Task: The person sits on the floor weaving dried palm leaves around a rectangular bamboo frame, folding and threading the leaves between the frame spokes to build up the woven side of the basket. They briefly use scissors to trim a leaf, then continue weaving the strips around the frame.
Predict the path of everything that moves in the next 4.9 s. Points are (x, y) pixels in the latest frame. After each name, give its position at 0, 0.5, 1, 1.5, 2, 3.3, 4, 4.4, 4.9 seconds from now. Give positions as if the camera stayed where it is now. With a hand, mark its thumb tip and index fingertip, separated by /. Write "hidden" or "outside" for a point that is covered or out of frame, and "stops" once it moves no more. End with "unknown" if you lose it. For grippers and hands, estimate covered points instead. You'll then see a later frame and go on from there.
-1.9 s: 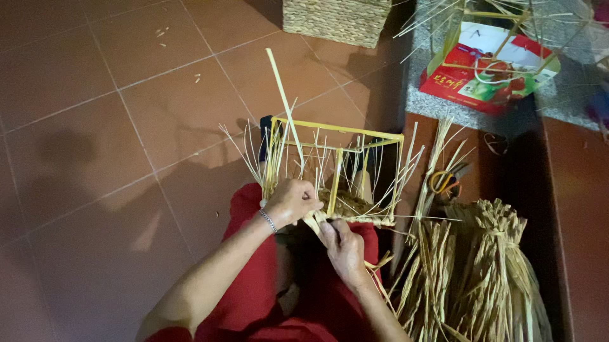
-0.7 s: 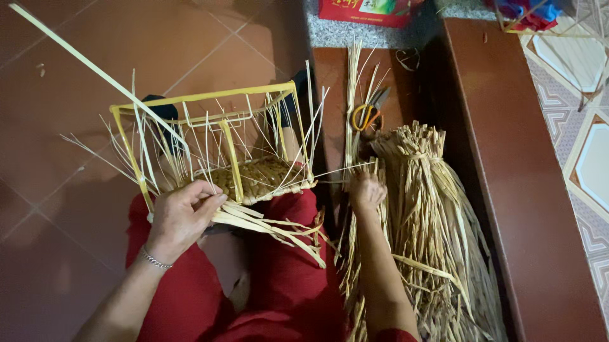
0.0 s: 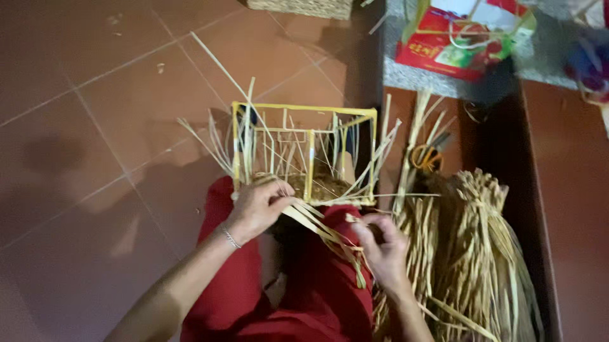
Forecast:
bunch of dried leaf weaving strips: (322, 228) (306, 215) (308, 216) (329, 208) (329, 210) (333, 143) (314, 144) (317, 155) (332, 184)
single dried leaf strip: (383, 261) (363, 251) (378, 211) (377, 223) hidden hidden hidden hidden hidden
left hand: (291, 199)/(289, 195) (288, 211)/(287, 207) (293, 204)/(290, 203) (298, 190)/(292, 154) (301, 202)/(309, 194) (306, 182)/(302, 176) (307, 184)/(308, 186) (296, 212)/(301, 180) (294, 203)/(303, 196)
right hand: (359, 226)/(361, 224) (304, 206)/(310, 198) (300, 210)/(302, 200) (313, 223)/(316, 215) (347, 215)/(347, 201) (330, 156)/(334, 150) (318, 176)/(306, 153) (319, 175)/(319, 172) (337, 213)/(336, 211)

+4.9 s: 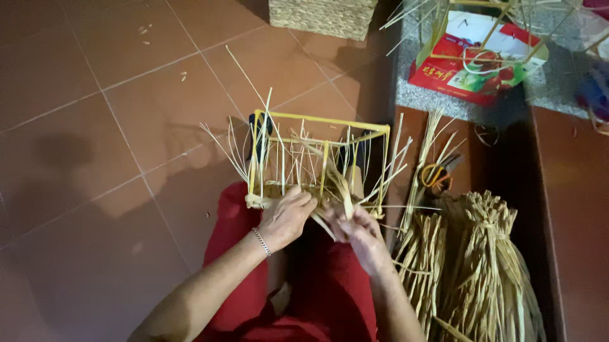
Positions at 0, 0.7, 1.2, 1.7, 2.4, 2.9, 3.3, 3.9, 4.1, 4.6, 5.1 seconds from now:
bunch of dried leaf weaving strips: (341, 198) (328, 224) (337, 230) (343, 245) (365, 207) (366, 208) (365, 200) (356, 217) (342, 220) (335, 219) (334, 223)
left hand: (303, 214)/(311, 207) (297, 209)/(305, 205) (296, 220)/(309, 202) (301, 223)/(324, 208) (323, 216)/(319, 208) (317, 204)/(318, 198) (328, 201)/(324, 191) (328, 204)/(327, 199) (326, 207)/(323, 203) (320, 211)/(317, 205) (322, 211)/(319, 206)
right hand: (345, 226)/(344, 224) (366, 251)/(350, 259) (379, 234)/(336, 236) (353, 272)/(356, 265) (352, 232)/(352, 220) (346, 206)/(344, 193) (336, 222)/(335, 214) (418, 194)/(404, 165) (337, 214)/(345, 196) (331, 209)/(336, 203) (334, 204)/(342, 199)

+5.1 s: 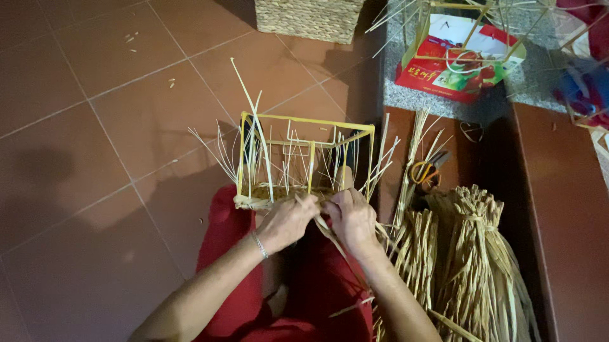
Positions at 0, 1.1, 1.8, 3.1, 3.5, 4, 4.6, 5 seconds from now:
bunch of dried leaf weaving strips: (328, 222) (331, 228) (349, 214) (346, 209) (358, 206) (355, 213) (339, 222) (333, 232)
left hand: (316, 211)/(313, 206) (318, 206)/(326, 202) (321, 205)/(320, 207) (327, 211)/(331, 199) (323, 199)/(329, 195) (331, 211)/(325, 207) (324, 213)/(318, 211) (319, 223)/(320, 219)
right hand: (327, 203)/(335, 199) (327, 242)/(333, 226) (372, 210)/(353, 206) (347, 203)/(342, 197) (398, 189)/(395, 202) (461, 244)/(471, 234) (347, 217)/(343, 205) (339, 235)/(341, 228)

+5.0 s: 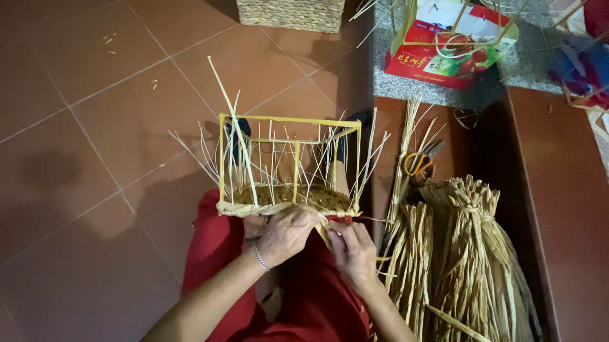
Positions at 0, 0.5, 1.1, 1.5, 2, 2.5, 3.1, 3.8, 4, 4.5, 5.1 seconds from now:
bunch of dried leaf weaving strips: (326, 230) (333, 233) (333, 235) (341, 233) (339, 232) (340, 228) (343, 226) (345, 224) (345, 225) (345, 223) (342, 219)
left hand: (312, 222)/(312, 218) (317, 231)/(316, 226) (319, 231)/(314, 227) (323, 213)/(319, 213) (324, 201)/(324, 182) (331, 204)/(331, 197) (319, 197)/(319, 177) (312, 200)/(315, 204) (330, 199)/(327, 200) (331, 200)/(325, 206) (325, 229)/(327, 213)
right hand: (333, 233)/(335, 226) (343, 213)/(355, 207) (324, 201)/(338, 170) (362, 194)/(360, 193) (364, 196)/(362, 192) (372, 199)/(384, 184) (333, 242)/(347, 235) (325, 247)/(334, 235) (331, 246)/(337, 234) (325, 239)/(337, 221) (358, 209)/(356, 200)

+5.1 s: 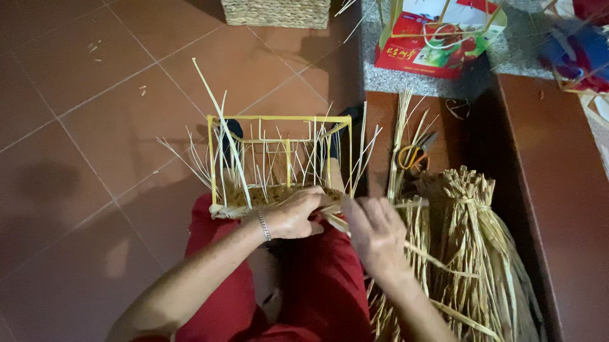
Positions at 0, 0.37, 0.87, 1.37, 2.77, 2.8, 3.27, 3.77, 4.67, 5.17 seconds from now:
bunch of dried leaf weaving strips: (338, 217) (344, 205) (338, 211) (332, 220) (334, 222) (335, 221) (347, 214) (342, 208) (337, 225) (340, 227)
left hand: (321, 227)/(323, 211) (331, 194)/(329, 198) (320, 210)/(323, 207) (330, 202)/(330, 202) (320, 209)/(324, 203) (319, 212)/(324, 205) (311, 218)/(323, 213) (318, 218)/(321, 216) (328, 194)/(320, 194) (328, 193)/(321, 194)
right hand: (353, 206)/(351, 197) (360, 200)/(360, 194) (341, 199)/(357, 201) (339, 223)/(347, 219) (348, 224)/(356, 211) (346, 227)/(354, 214) (362, 221)/(359, 215) (352, 204)/(357, 201) (353, 235)/(366, 234) (333, 248)/(339, 237)

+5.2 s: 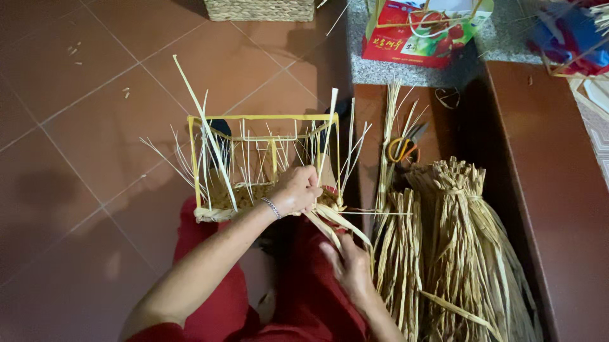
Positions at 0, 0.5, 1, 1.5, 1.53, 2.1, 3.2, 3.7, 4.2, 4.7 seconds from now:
bunch of dried leaf weaving strips: (333, 223) (336, 208) (331, 222) (341, 208) (340, 205) (354, 198) (329, 167) (351, 185) (363, 189) (367, 207)
left hand: (319, 189)/(312, 190) (320, 190)/(314, 188) (321, 190)/(314, 189) (320, 190)/(315, 182) (319, 189)/(315, 179) (340, 204)/(337, 191) (327, 191)/(325, 194) (343, 183)/(324, 181) (331, 185)/(324, 180) (337, 212)/(341, 195)
right hand: (327, 245)/(332, 234) (354, 195)/(354, 194) (333, 247)/(333, 250) (370, 210)/(367, 207) (366, 205)/(364, 203) (367, 192)/(363, 187) (335, 175)/(325, 166) (355, 183)/(343, 189) (363, 184)/(362, 194) (352, 204)/(351, 199)

